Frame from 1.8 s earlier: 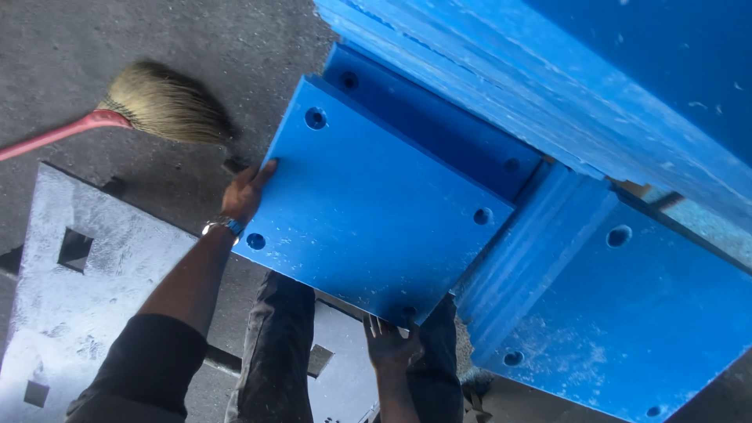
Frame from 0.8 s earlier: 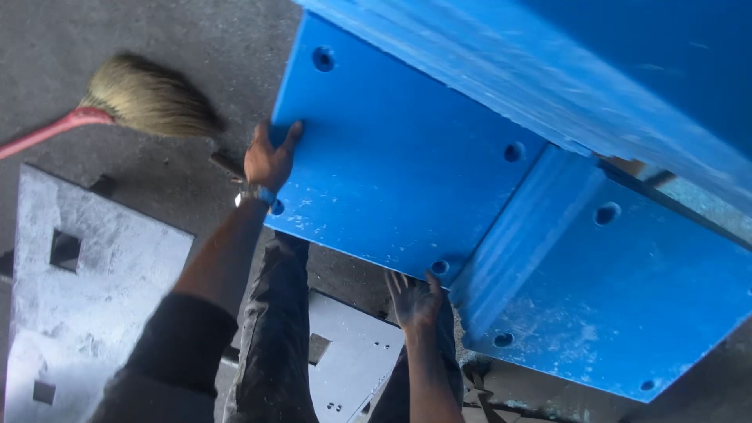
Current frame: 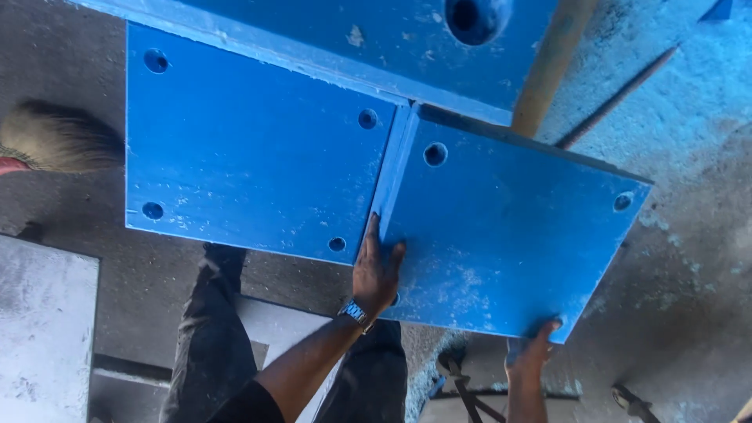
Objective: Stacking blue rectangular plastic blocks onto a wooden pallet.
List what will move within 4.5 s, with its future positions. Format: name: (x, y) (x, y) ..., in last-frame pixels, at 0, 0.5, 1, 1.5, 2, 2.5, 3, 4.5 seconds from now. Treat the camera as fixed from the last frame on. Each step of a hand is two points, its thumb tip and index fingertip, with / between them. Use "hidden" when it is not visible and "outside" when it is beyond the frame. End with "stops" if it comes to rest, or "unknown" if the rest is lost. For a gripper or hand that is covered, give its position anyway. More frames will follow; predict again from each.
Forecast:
blue plastic block with corner holes: (505, 235) (510, 233) (507, 231) (461, 271) (464, 264) (382, 269) (241, 241) (230, 204)
left hand: (402, 245)/(370, 214) (404, 235)/(375, 208) (399, 249)/(374, 225) (350, 277)/(342, 247) (345, 264)/(333, 237) (227, 241)/(232, 227) (17, 233)/(68, 261) (79, 184)/(88, 200)
right hand: (553, 329)/(559, 323) (556, 324)/(540, 310) (582, 296)/(586, 309) (536, 340)/(520, 328) (542, 341)/(524, 327) (459, 361)/(453, 337) (347, 311)/(351, 296) (288, 300)/(286, 282)

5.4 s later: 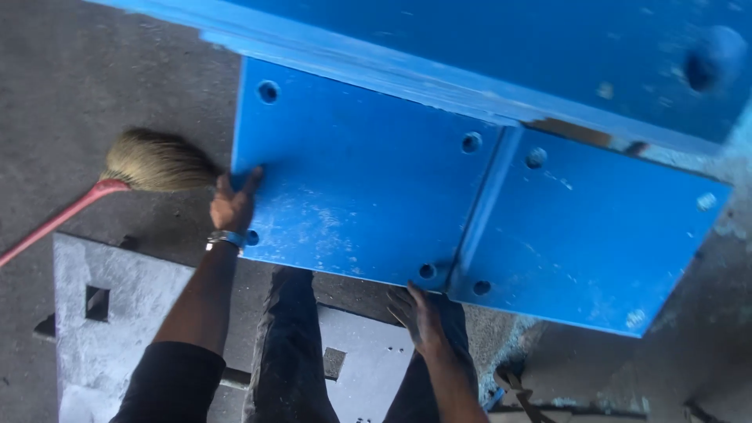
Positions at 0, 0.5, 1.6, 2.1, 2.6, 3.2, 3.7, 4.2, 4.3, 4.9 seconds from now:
blue plastic block with corner holes: (587, 239) (587, 239) (549, 232) (547, 228) (556, 232) (567, 237) (557, 255) (541, 245) (539, 244) (555, 256)
left hand: (259, 172)/(237, 178) (260, 168)/(239, 172) (456, 282)/(442, 289) (457, 278)/(447, 282) (465, 284)/(446, 292) (480, 291)/(448, 294) (495, 311)/(451, 306) (485, 309)/(451, 296) (484, 308)/(450, 296) (437, 312)/(439, 303)
right hand: (415, 287)/(408, 281) (585, 354)/(577, 355) (678, 258)/(655, 270) (689, 256)/(658, 269) (693, 245)/(704, 256) (588, 157)/(597, 141) (636, 219)/(645, 191) (717, 253)/(674, 248) (720, 258)/(675, 243) (739, 264)/(689, 245)

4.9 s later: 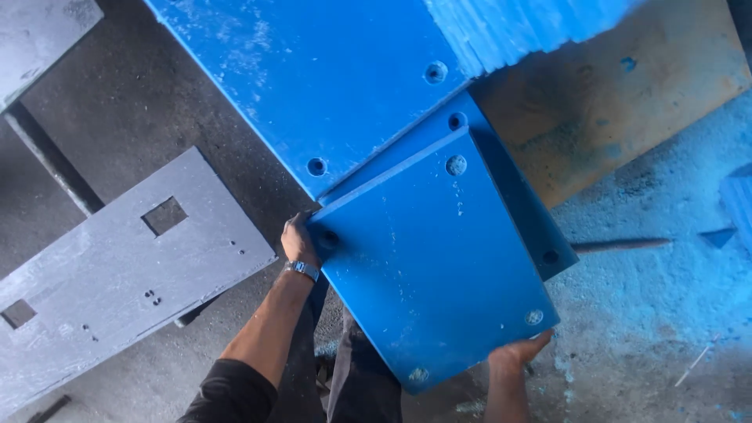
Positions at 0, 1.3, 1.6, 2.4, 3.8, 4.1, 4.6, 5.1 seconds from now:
blue plastic block with corner holes: (432, 268) (354, 88) (348, 76) (294, 63) stops
blue plastic block with corner holes: (505, 176) (505, 176) (505, 176) (430, 217) (430, 267) (403, 284) (330, 223) (221, 52)
left hand: (299, 212)/(308, 210) outside/(130, 0) outside (269, 216)/(272, 205) (309, 219)/(321, 220) (280, 250)/(293, 250) (180, 195)/(202, 202) (100, 82)/(143, 107)
right hand: (552, 327)/(530, 301) (435, 103)/(431, 112) (432, 81)/(426, 99) (490, 182)/(516, 177) (533, 311)/(514, 292) (528, 325)/(509, 307) (518, 287)/(533, 284) (549, 198)/(519, 172)

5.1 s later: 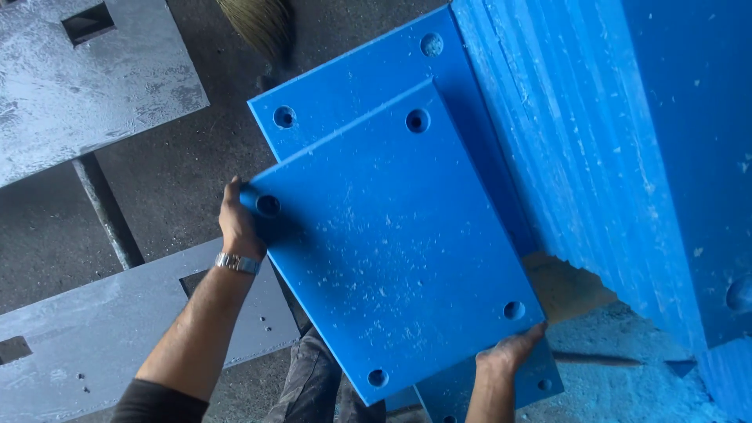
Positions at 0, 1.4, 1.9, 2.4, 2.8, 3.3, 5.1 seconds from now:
blue plastic block with corner holes: (394, 247) (371, 244) (377, 232) stops
blue plastic block with corner holes: (470, 388) (470, 388) (470, 388) (449, 351) (419, 344) (389, 344) (365, 234)
left hand: (232, 180)/(242, 190) (248, 90)/(236, 109) (262, 263)/(247, 253) (347, 268)/(331, 271) (318, 278)/(310, 277) (270, 272)/(283, 274) (183, 141)/(201, 150)
right hand: (545, 316)/(521, 287) (499, 260)/(493, 255) (458, 294)/(480, 293) (481, 269)/(495, 271) (452, 302)/(463, 309) (473, 369)/(474, 373) (536, 324)/(514, 306)

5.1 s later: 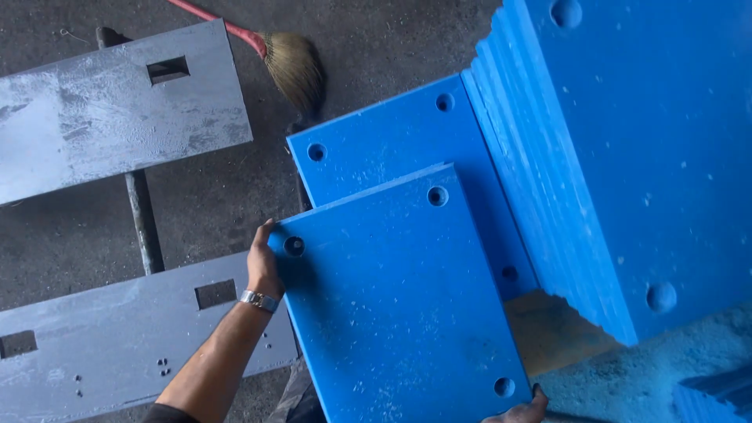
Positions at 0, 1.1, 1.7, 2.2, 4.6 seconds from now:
blue plastic block with corner holes: (397, 317) (389, 201) (309, 227) stops
blue plastic block with corner holes: (500, 375) (500, 375) (449, 370) (450, 378) (380, 347)
left hand: (266, 224)/(269, 226) (331, 233)/(311, 218) (365, 334)/(369, 338) (371, 326)/(362, 322) (221, 263)/(240, 266)
right hand: outside/(523, 401) (567, 342)/(530, 326) (514, 397)/(523, 400) (513, 404)/(520, 409) unknown

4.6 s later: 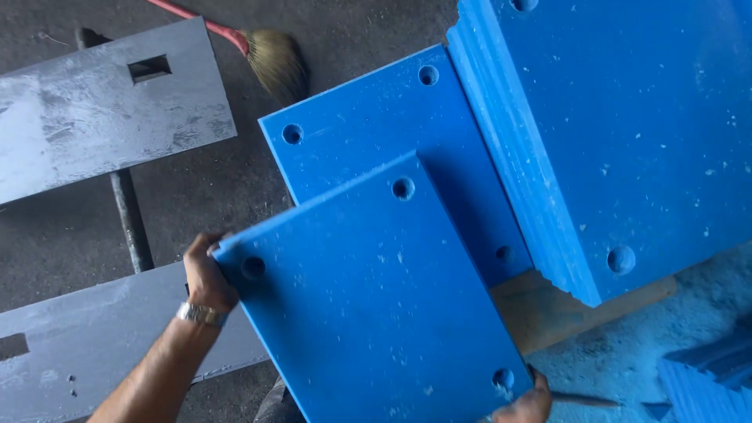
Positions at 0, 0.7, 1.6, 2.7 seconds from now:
blue plastic block with corner holes: (376, 317) (399, 209) (431, 213) (431, 213)
blue plastic block with corner holes: hidden (436, 362) (436, 362) (418, 366)
left hand: (213, 236)/(233, 242) (248, 106)/(259, 122) (340, 319)/(348, 315) (348, 317)/(343, 312)

